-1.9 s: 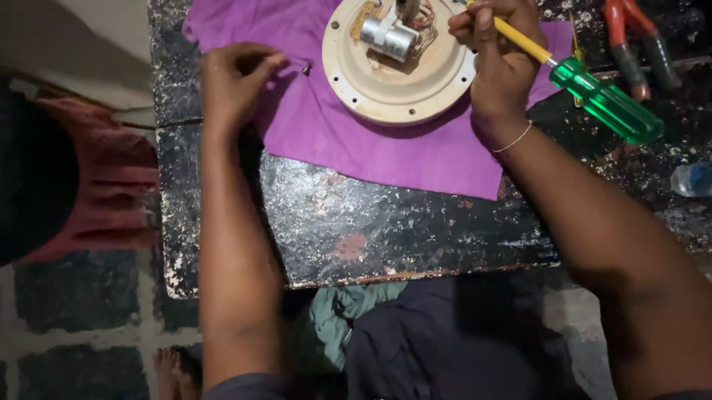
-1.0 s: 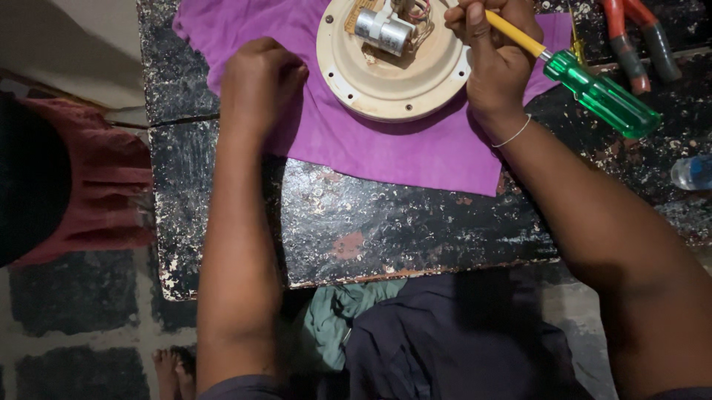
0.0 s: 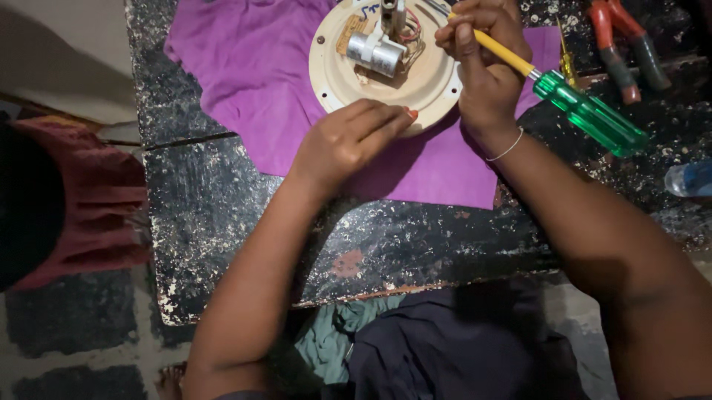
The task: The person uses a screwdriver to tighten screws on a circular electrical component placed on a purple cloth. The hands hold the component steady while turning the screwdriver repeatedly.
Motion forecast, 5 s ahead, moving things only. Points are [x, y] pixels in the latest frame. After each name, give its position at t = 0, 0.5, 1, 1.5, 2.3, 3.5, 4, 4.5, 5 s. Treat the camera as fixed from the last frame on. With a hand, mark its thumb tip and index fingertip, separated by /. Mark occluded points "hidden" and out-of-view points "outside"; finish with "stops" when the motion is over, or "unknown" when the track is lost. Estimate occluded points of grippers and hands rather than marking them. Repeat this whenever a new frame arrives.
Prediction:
screwdriver with green handle and yellow shaft: [534, 74] [532, 75] [534, 72] [593, 43] [557, 56] [538, 49] [544, 54] [534, 45] [523, 27]
small dark metal screw: hidden hidden [415, 100] [405, 99] [391, 98] [389, 88] [392, 86] stops
left hand: [389, 134]/[407, 112] [386, 141]/[413, 115] [408, 157]/[419, 110] [400, 130]/[407, 102] [399, 113]/[384, 89] [391, 96]/[382, 82] [393, 96]/[385, 82] [393, 101]/[386, 82] [392, 101]/[387, 77]
right hand: [462, 25]/[456, 26] [459, 23]/[453, 24] [461, 22]/[455, 21] [493, 7]/outside [445, 70]/[481, 22] [442, 62]/[476, 12] [448, 70]/[482, 11] [438, 67]/[474, 10] [427, 72]/outside

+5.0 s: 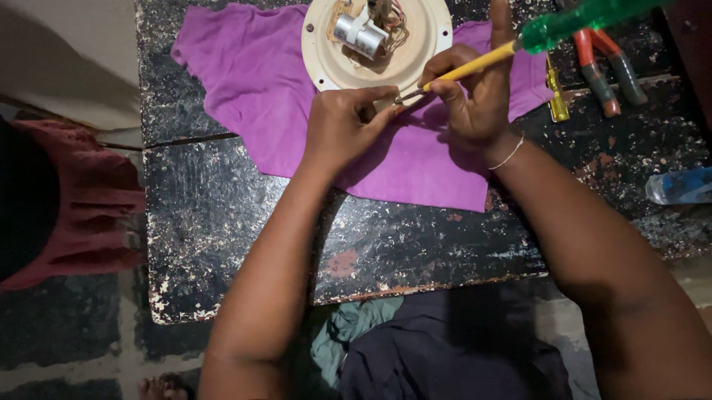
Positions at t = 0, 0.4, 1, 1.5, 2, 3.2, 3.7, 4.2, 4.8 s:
screwdriver with green handle and yellow shaft: [520, 44] [516, 49] [508, 61] [503, 66] [488, 65] [494, 42] [503, 44] [498, 39] [467, 28]
right hand: [431, 83]/[504, 12] [429, 86]/[488, 19] [429, 94]/[475, 23] [428, 95]/[471, 27] [418, 98]/[435, 54] [418, 82]/[416, 59] [420, 84]/[424, 64] [420, 83]/[418, 54] [407, 82]/[416, 67]

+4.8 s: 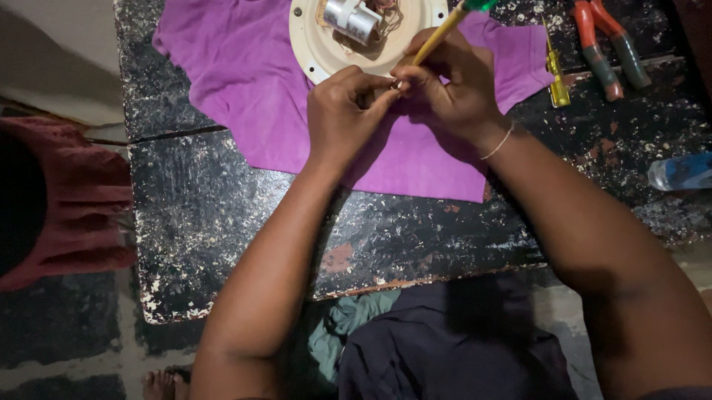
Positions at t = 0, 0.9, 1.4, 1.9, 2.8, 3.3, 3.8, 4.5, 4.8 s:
screwdriver with green handle and yellow shaft: [463, 9] [469, 4] [438, 24] [458, 7] [512, 31] [527, 7] [504, 18] [494, 21] [485, 14]
right hand: [401, 67]/[411, 52] [408, 61]/[398, 44] [386, 73]/[393, 64] [403, 56]/[413, 45] [416, 65]/[423, 17] [432, 55]/outside [417, 63]/outside [410, 63]/outside [415, 63]/[448, 5]

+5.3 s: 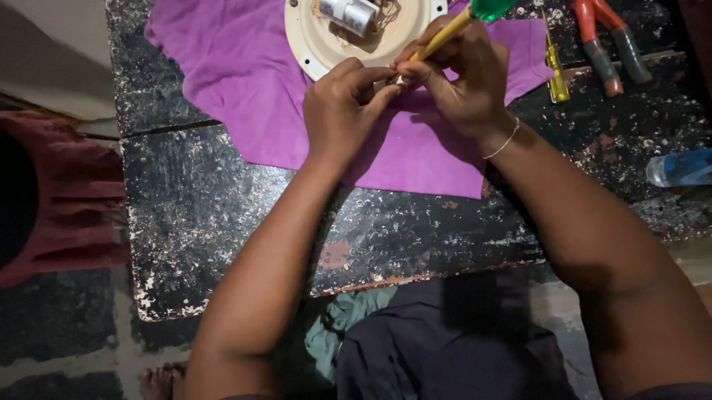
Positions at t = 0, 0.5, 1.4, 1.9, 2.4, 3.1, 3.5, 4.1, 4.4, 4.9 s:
screwdriver with green handle and yellow shaft: [471, 12] [471, 6] outside outside outside [510, 5] [498, 13] [500, 11] outside [470, 38]
left hand: [398, 89]/[389, 70] [394, 84]/[388, 73] [398, 106]/[388, 73] [396, 82]/[384, 75] [386, 93]/[382, 75] stops
right hand: [407, 64]/[427, 36] [405, 57]/[427, 28] [399, 66]/[410, 56] [426, 39]/[435, 28] [429, 34]/[437, 21] [423, 55]/[424, 32] [419, 59]/[417, 28] [416, 63]/[418, 29] [416, 55]/[418, 28] [390, 73]/[401, 60]

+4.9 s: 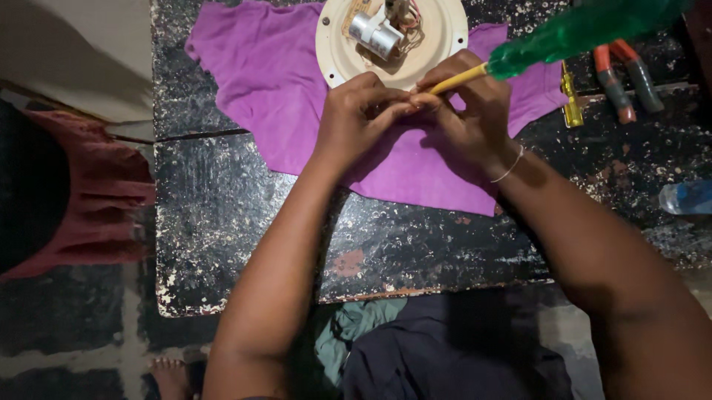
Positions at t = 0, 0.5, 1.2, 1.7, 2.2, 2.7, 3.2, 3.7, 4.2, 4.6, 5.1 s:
screwdriver with green handle and yellow shaft: [488, 68] [530, 66] [517, 48] [517, 52] [511, 53] [494, 58] [485, 54] [482, 57] [505, 55] [507, 59] [494, 68]
left hand: [407, 112]/[404, 93] [411, 115]/[402, 93] [408, 111]/[408, 92] [409, 114]/[406, 98] [409, 114]/[405, 97] [418, 116]/[410, 95] [413, 107]/[409, 93] [410, 99]/[406, 56] [374, 90]/[387, 79] [407, 114]/[396, 99] [408, 113]/[402, 98]
right hand: [411, 96]/[422, 84] [438, 83]/[439, 58] [434, 89]/[442, 52] [435, 89]/[442, 54] [433, 90]/[435, 59] [419, 96]/[431, 78] [414, 92]/[422, 67] [412, 91]/[426, 76] [424, 85]/[431, 83] [430, 88]/[434, 84] [424, 92]/[430, 89]

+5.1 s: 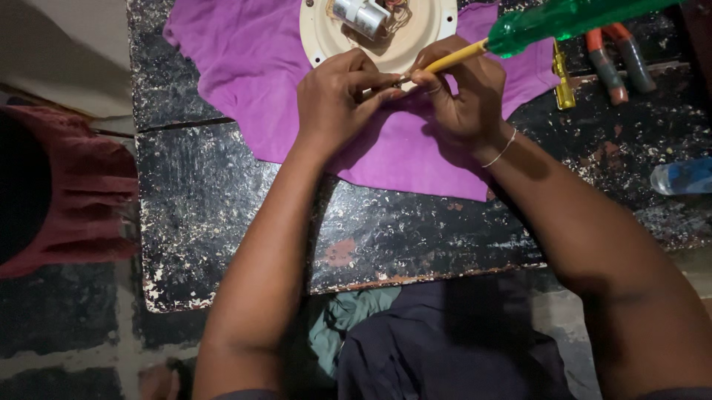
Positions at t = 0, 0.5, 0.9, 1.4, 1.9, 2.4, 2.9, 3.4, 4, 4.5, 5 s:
screwdriver with green handle and yellow shaft: [487, 44] [481, 42] [490, 15] [487, 13] [468, 8] [472, 8] [517, 5] [546, 64] [562, 11] [515, 34] [509, 51]
left hand: [399, 95]/[392, 80] [399, 96]/[389, 79] [400, 96]/[389, 81] [409, 88]/[400, 68] [395, 80]/[397, 65] [382, 80]/[388, 67] [402, 96]/[393, 76] [401, 91]/[396, 80] [401, 103]/[395, 79] [393, 100]/[387, 80] [395, 99]/[388, 81]
right hand: [415, 71]/[421, 68] [413, 72]/[418, 67] [410, 61]/[419, 59] [411, 64]/[419, 52] [409, 59]/[413, 55] [409, 59]/[414, 49] [438, 40]/[444, 27] [442, 42]/[449, 31] [465, 37]/[466, 20] [431, 63]/[430, 32] [432, 74]/[427, 43]

